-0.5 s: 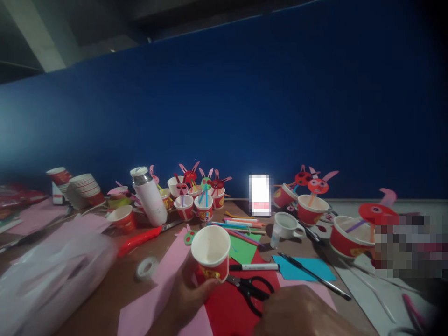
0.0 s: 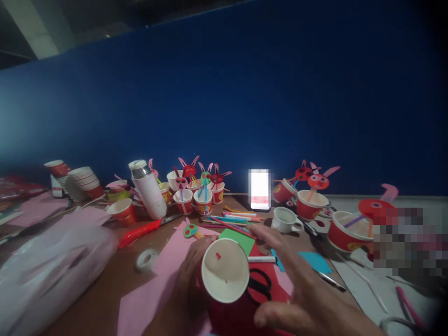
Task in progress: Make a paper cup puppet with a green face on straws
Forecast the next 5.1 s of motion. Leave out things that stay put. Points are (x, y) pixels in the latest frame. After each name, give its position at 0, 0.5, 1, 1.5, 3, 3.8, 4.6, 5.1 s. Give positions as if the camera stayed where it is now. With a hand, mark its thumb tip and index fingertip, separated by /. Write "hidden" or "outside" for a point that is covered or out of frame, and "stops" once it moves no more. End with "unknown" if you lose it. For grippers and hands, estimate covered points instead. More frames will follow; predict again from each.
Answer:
red paper cup with yellow logo: (221, 259) (237, 272) (234, 278) (220, 264) (183, 231) (187, 248) (211, 281) (211, 280)
black-handled scissors: (255, 281) hidden hidden hidden (236, 273) (255, 291) hidden hidden
right hand: (257, 314)/(252, 237) (237, 299)/(232, 251) (239, 308)/(226, 250) (233, 285)/(231, 245) (241, 272)/(236, 267) (252, 266)/(252, 272) (197, 237)/(201, 232) (198, 231)/(200, 231)

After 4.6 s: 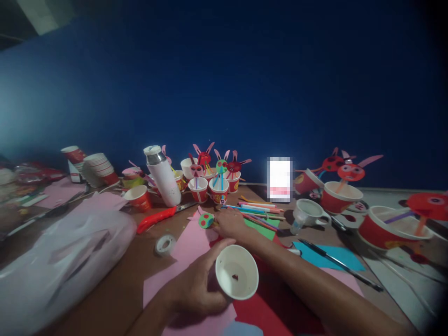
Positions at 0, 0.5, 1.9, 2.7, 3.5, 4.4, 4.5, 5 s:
green puppet face on straws: (206, 220) (204, 217) (238, 210) (239, 231) (236, 246) (238, 255) (239, 256) (236, 258)
left hand: (228, 303)/(232, 241) (243, 298)/(235, 241) (238, 247)/(244, 239) (230, 251)/(239, 237) (227, 258)/(235, 246) (230, 282)/(239, 260) (231, 277)/(238, 260) (230, 272)/(231, 272)
right hand: (214, 225)/(217, 221) (216, 220)/(218, 219) (242, 242)/(240, 232) (247, 250)/(238, 249) (244, 259)/(234, 255) (250, 266)/(237, 263) (249, 268)/(239, 267) (242, 268)/(242, 270)

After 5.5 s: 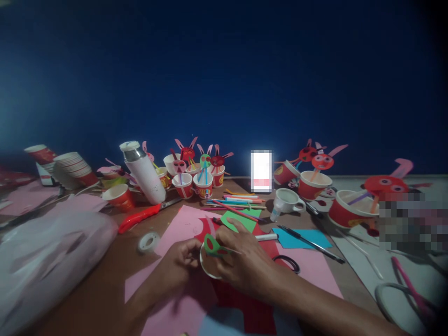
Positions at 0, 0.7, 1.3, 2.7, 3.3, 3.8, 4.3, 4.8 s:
green puppet face on straws: (211, 245) (209, 248) (211, 247) (208, 247) (205, 244) (203, 243) stops
left hand: (211, 264)/(214, 260) (208, 266)/(212, 259) (208, 268)/(214, 261) (211, 262)/(218, 254) (215, 263)/(219, 246) (214, 264)/(220, 246) (214, 267)/(220, 255) (213, 265)/(215, 257)
right hand: (214, 254)/(217, 258) (217, 259)/(221, 268) (215, 257)/(223, 268) (215, 255)/(213, 262) (213, 257)/(206, 255) (215, 256)/(211, 255) (214, 253)/(211, 252) (214, 253)/(215, 257)

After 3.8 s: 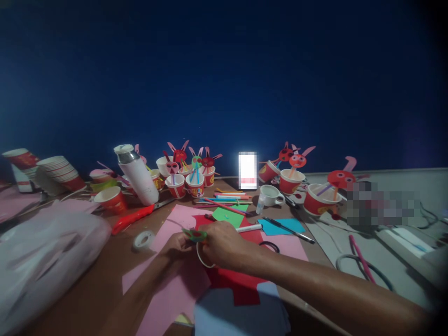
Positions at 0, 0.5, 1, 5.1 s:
left hand: (207, 248)/(212, 235) (207, 252)/(212, 243) stops

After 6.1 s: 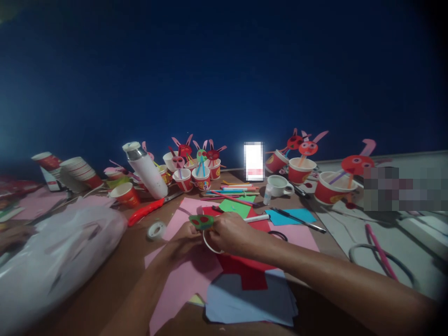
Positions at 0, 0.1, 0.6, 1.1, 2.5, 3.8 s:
red paper cup with yellow logo: (211, 239) (211, 240) (210, 240) (213, 237) (219, 238) (221, 237)
green puppet face on straws: (202, 222) (202, 223) (203, 222) (208, 216) (217, 214) (219, 215)
left hand: (210, 239)/(210, 239) (210, 240)/(212, 239) (213, 241)/(212, 241) (218, 251)/(222, 223) (220, 250)/(216, 219) (222, 251)/(221, 222)
right hand: (214, 231)/(217, 236) (214, 231)/(216, 236) (213, 231)/(215, 235) (214, 226)/(214, 229) (221, 223)/(211, 222) (229, 229)/(235, 237)

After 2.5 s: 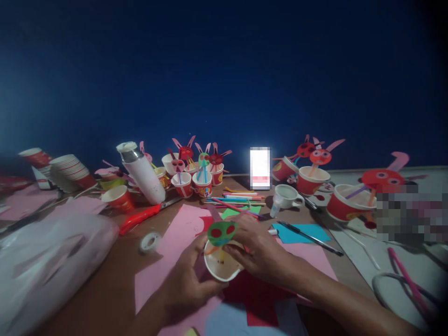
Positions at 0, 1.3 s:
right hand: (226, 245)/(214, 243) (235, 251)/(243, 262)

